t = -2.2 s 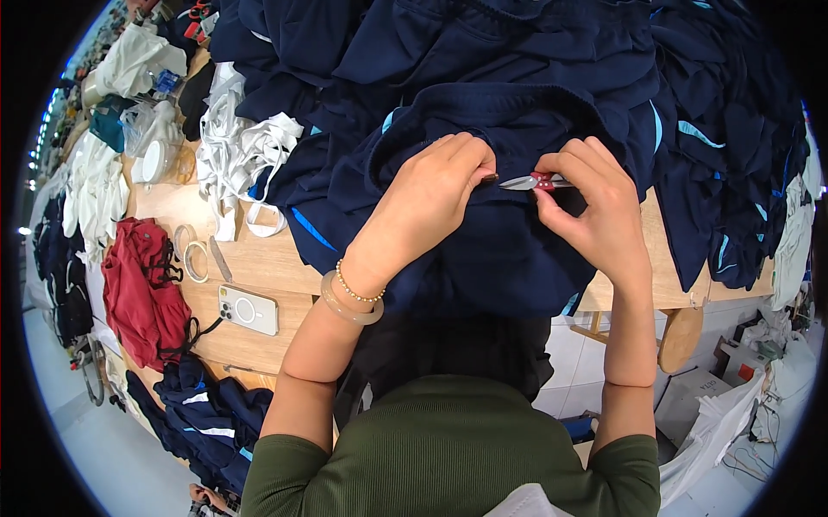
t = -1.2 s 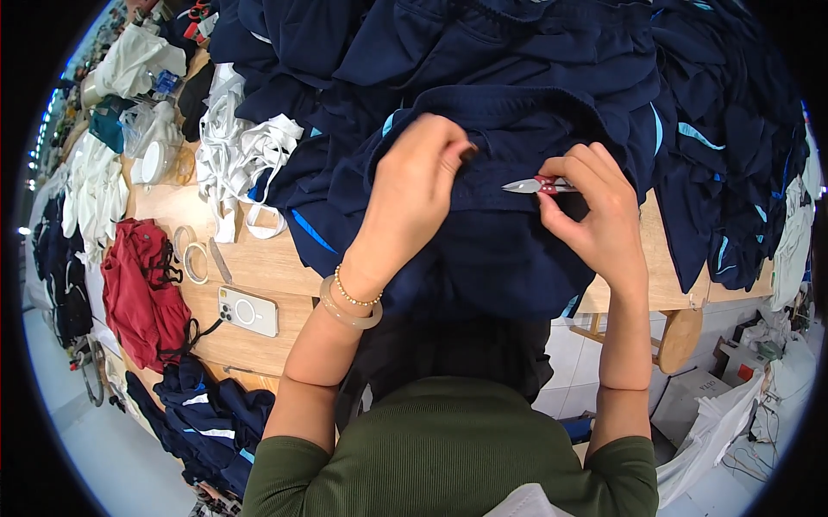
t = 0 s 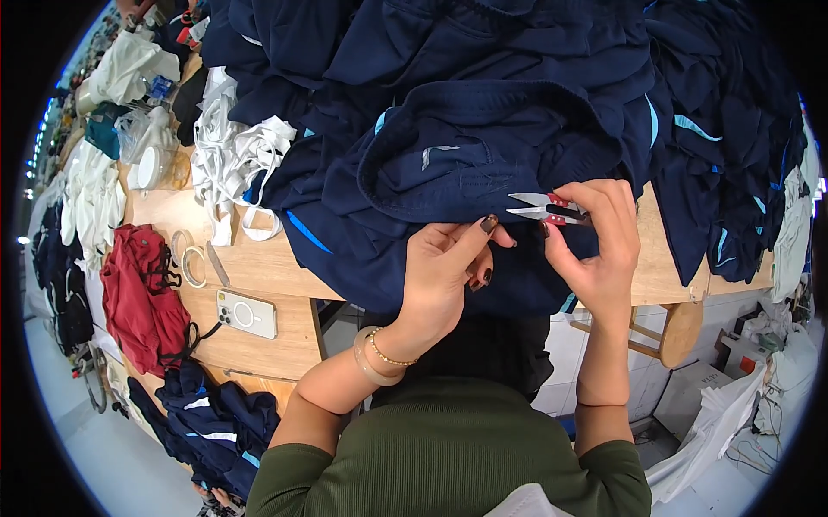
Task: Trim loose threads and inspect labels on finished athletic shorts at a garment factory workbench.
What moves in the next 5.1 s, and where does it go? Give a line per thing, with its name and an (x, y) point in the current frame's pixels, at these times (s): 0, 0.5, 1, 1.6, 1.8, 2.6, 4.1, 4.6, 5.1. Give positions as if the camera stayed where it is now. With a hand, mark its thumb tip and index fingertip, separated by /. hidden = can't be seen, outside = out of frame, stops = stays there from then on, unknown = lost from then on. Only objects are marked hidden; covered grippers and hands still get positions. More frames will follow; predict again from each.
red-handled thread snips: (547, 208) (551, 205) (555, 201) (558, 204) (543, 228) (550, 196) (585, 151) (565, 162) (562, 164)
left hand: (485, 219)/(500, 230) (483, 217)/(498, 224) (484, 214)/(501, 226) (486, 212)/(499, 224) (486, 210)/(499, 219) (492, 208)/(501, 208) (501, 271)/(495, 266) (462, 170)/(459, 167) (481, 172)/(482, 168)

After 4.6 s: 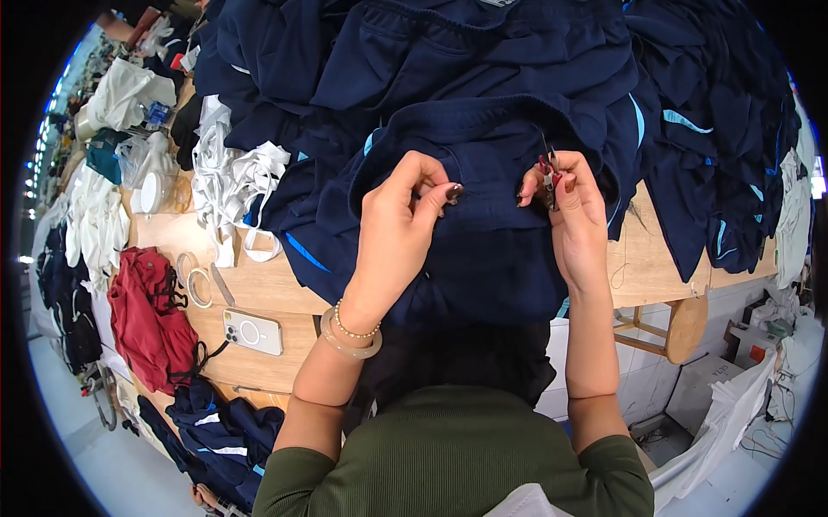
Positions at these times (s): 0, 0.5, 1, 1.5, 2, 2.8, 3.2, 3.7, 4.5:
red-handled thread snips: (547, 171) (545, 172) (527, 197) (518, 197) (517, 189) (552, 176) (519, 188) stops
left hand: (448, 186)/(445, 183) (464, 187)/(465, 183) (462, 180)/(469, 176) (464, 182)/(468, 178) (460, 181)/(466, 178) (467, 185)/(465, 178) (456, 179)/(459, 176) (454, 177)/(456, 176) (446, 184)/(441, 184)
right hand: (564, 171)/(540, 168) (552, 175)/(544, 166) (535, 204)/(544, 188) (522, 204)/(532, 187) (522, 198)/(533, 180) (545, 188)/(553, 172) (522, 197)/(532, 176) (518, 199)/(526, 179) (515, 197)/(530, 171)

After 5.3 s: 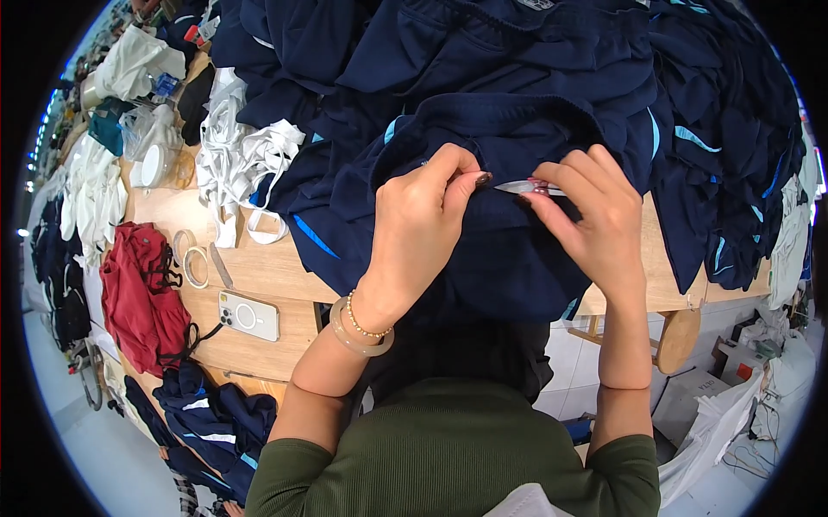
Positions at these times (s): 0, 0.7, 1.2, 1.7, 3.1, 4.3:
red-handled thread snips: (534, 187) (539, 194) (537, 196) (534, 193) (518, 190) (515, 191)
left hand: (477, 172)/(468, 176) (463, 187)/(463, 175) (472, 197)/(472, 189) (469, 177)/(469, 176) (464, 175)/(467, 176) (458, 175)/(462, 174)

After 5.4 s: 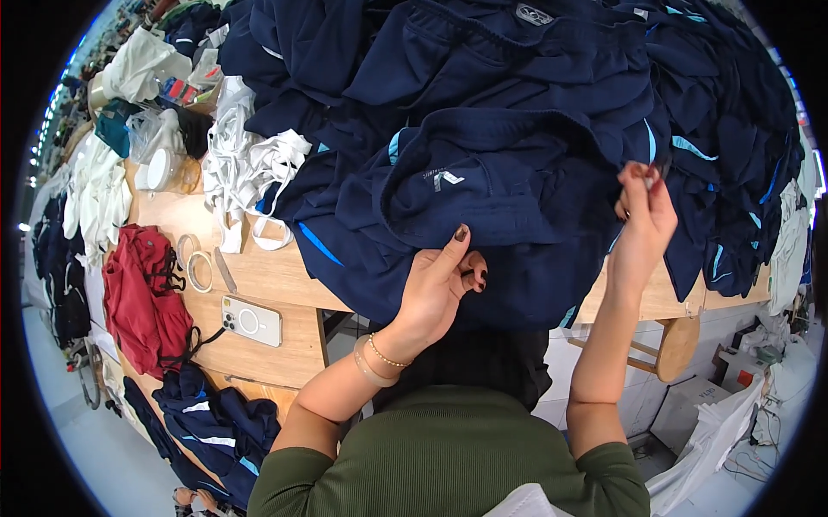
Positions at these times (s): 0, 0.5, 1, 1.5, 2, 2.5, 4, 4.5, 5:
red-handled thread snips: (646, 181) (608, 216) (557, 258) (654, 247) (619, 178) (651, 170) (618, 169) (644, 163) (622, 157)
left hand: (458, 229)/(468, 262) (453, 228)/(469, 267) (453, 229)/(483, 267) (460, 266)/(470, 279) (397, 180)/(386, 172) (306, 159)/(326, 141) (588, 206)/(596, 172) (578, 146)/(576, 152) (576, 143)/(575, 151)
right hand: (618, 173)/(615, 164) (532, 242)/(537, 230) (519, 236)/(510, 204) (600, 223)/(582, 207) (602, 169)/(615, 158) (638, 173)/(628, 163) (598, 168)/(594, 159) (643, 165)/(631, 168) (624, 162)/(631, 154)

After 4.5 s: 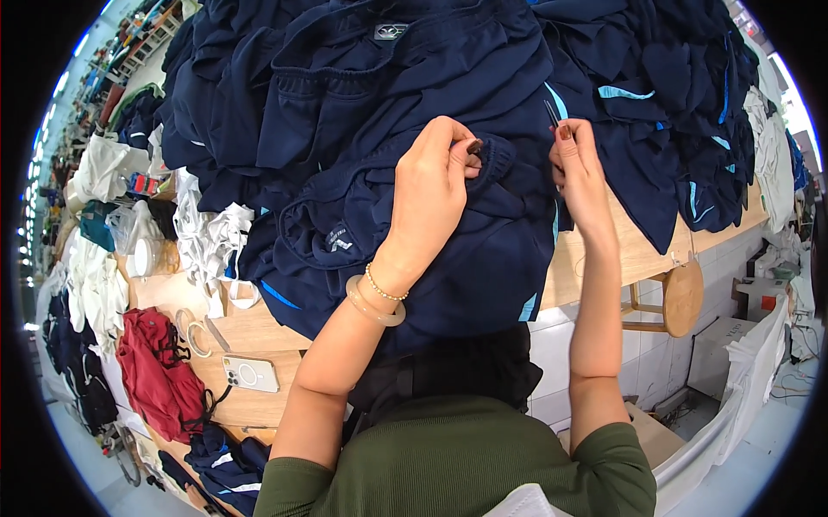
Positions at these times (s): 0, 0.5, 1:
red-handled thread snips: (559, 127) (517, 131) (508, 134)
right hand: (556, 129)/(548, 137) (521, 135)/(526, 123) (513, 134)/(518, 125)

